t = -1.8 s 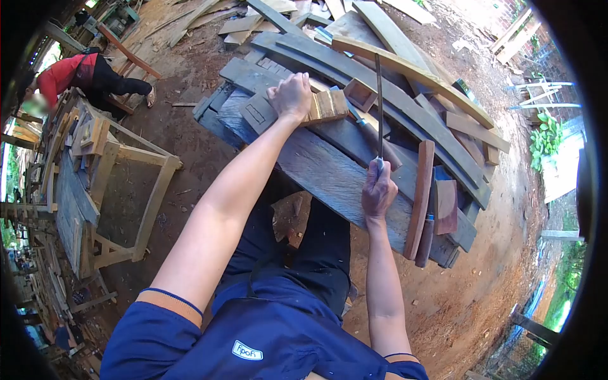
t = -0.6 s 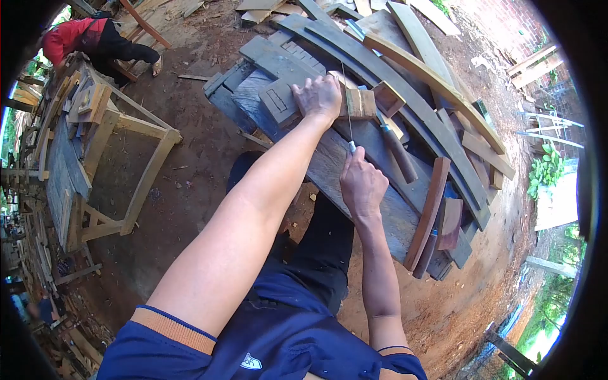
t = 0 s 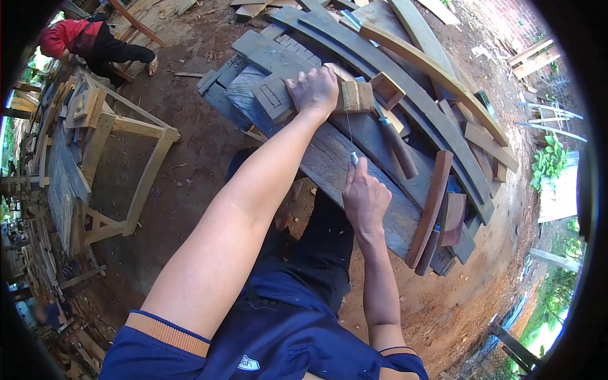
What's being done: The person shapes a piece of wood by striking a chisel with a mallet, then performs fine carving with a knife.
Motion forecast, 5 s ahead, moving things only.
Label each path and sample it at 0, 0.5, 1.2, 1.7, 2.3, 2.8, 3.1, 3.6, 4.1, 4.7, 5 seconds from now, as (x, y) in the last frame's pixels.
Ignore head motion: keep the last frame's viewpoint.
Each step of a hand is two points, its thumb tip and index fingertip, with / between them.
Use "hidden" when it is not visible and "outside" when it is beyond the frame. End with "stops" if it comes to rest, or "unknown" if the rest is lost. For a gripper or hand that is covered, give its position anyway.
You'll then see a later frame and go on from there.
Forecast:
long flat metal file: (349, 123) (341, 88) (343, 111) (345, 107) (344, 101) (342, 93) (345, 100) (345, 117) (350, 111) (350, 100) (352, 112)
right hand: (351, 166)/(360, 171) (343, 130)/(350, 138) (346, 154)/(352, 159) (346, 151)/(353, 157) (345, 144)/(353, 151) (344, 132)/(351, 139) (343, 141)/(350, 150) (343, 164)/(349, 172) (359, 153)/(350, 171) (357, 135)/(346, 154) (355, 147)/(346, 167)

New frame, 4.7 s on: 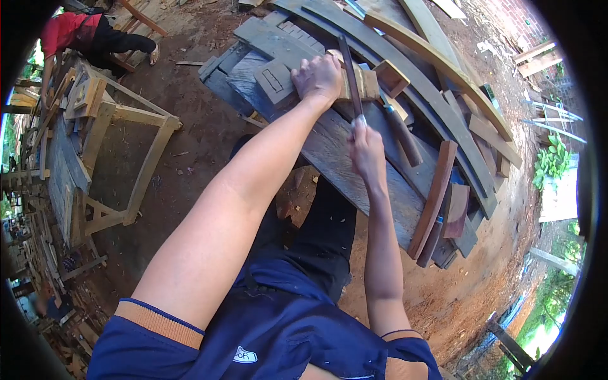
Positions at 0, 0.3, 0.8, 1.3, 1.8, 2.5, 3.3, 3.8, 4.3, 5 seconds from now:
long flat metal file: (353, 85) (355, 97) (355, 92) (351, 93) (345, 71) (348, 92) (348, 66) (357, 89) (353, 79) (354, 77)
right hand: (360, 121)/(349, 141) (359, 133)/(349, 154) (357, 130)/(347, 148) (359, 139)/(367, 148) (351, 115)/(355, 120) (352, 143)/(357, 148) (354, 103)/(357, 112) (366, 128)/(364, 137) (360, 117)/(360, 128) (358, 110)/(357, 121)

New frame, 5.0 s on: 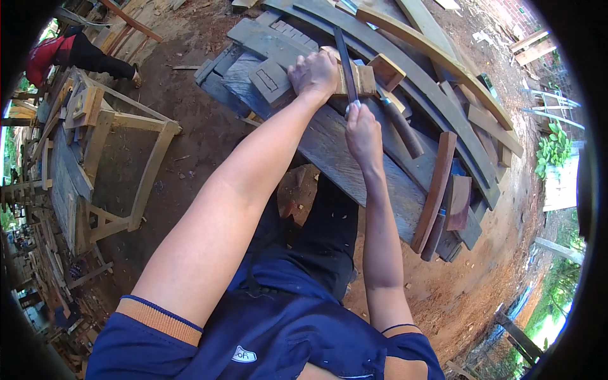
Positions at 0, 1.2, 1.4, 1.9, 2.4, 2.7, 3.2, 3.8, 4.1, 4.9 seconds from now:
long flat metal file: (348, 72) (351, 88) (375, 80) (344, 90) (341, 76) (342, 87) (344, 91) (341, 66) (345, 92) (345, 93)
right hand: (353, 105)/(354, 116) (360, 129)/(358, 138) (375, 131)/(376, 136) (352, 144)/(356, 145) (351, 127)/(354, 126) (352, 146)/(356, 141) (353, 151)/(355, 148) (348, 116)/(351, 115) (348, 148)/(355, 146) (350, 145)/(354, 144)

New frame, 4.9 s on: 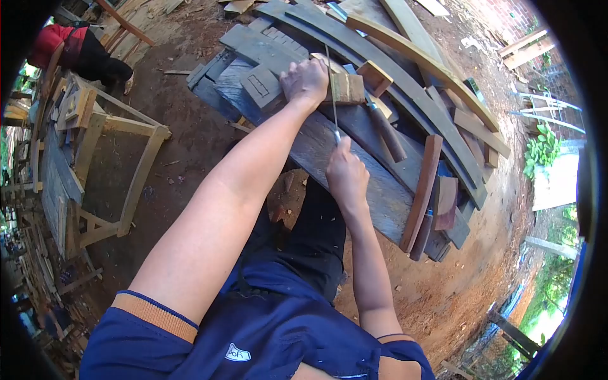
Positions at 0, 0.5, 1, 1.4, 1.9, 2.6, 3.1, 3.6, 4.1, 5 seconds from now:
long flat metal file: (333, 99) (333, 97) (333, 89) (334, 92) (332, 86) (336, 101) (336, 104) (334, 96) (377, 96) (383, 104)
left hand: (321, 62)/(313, 69) (320, 63)/(312, 70) (321, 62)/(312, 70) (320, 61)/(311, 69) (321, 61)/(314, 71) (324, 65)/(316, 72) (323, 64)/(315, 72) (321, 65)/(312, 72) (320, 62)/(314, 71) (342, 86)/(338, 91)
right hand: (339, 149)/(342, 148) (337, 144)/(343, 142) (337, 130)/(342, 130) (338, 138)/(343, 137) (336, 123)/(342, 123) (338, 143)/(342, 145) (339, 150)/(344, 151) (336, 140)/(342, 139) (366, 141)/(365, 145) (368, 151)/(370, 151)

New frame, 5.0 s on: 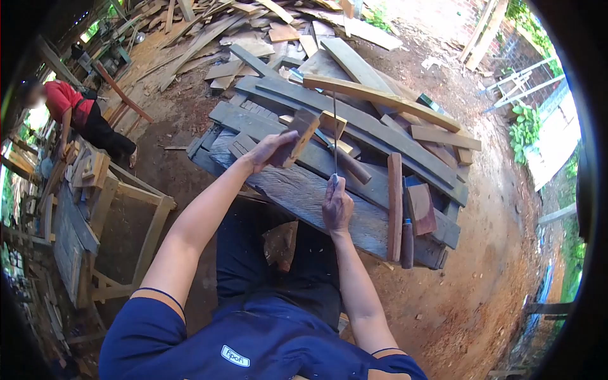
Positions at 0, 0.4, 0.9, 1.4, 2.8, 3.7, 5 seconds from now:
long flat metal file: (335, 141) (335, 142) (335, 139) (322, 154) (314, 149) (313, 146) (308, 126)
notched wooden block: (295, 139) (294, 137) (298, 137) (303, 135) stops
left hand: (297, 135)/(300, 140) (292, 155)/(290, 122) (299, 154)/(289, 125) (296, 121)/(290, 125) stops
right hand: (332, 182)/(335, 182) (330, 181)/(334, 181) (331, 181)/(335, 181) (326, 182)/(328, 183) (322, 184)/(329, 190) (314, 179)/(321, 183) (314, 158)/(321, 163)

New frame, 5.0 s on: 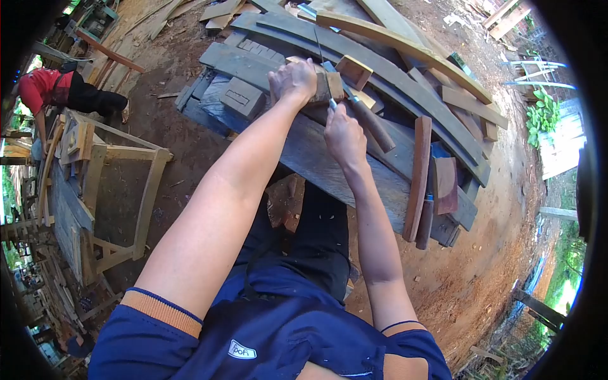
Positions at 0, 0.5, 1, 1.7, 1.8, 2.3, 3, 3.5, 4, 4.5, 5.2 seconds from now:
long flat metal file: (325, 72) (328, 84) (333, 92) (308, 57) (307, 57) (317, 68) (318, 85) (316, 83) (310, 64) (315, 77) (309, 61)
notched wooden block: (320, 86) (324, 90) (327, 95) (310, 80) (310, 80) (306, 78) (312, 78) stops
right hand: (331, 113)/(338, 118) (334, 124)/(340, 130) (330, 120)/(336, 125) (317, 93)/(323, 99) (319, 93)/(325, 100) (333, 108)/(339, 116) (334, 125)/(341, 130) (332, 122)/(339, 128) (325, 102)/(331, 109) (328, 117)/(333, 122) (320, 103)/(327, 106)

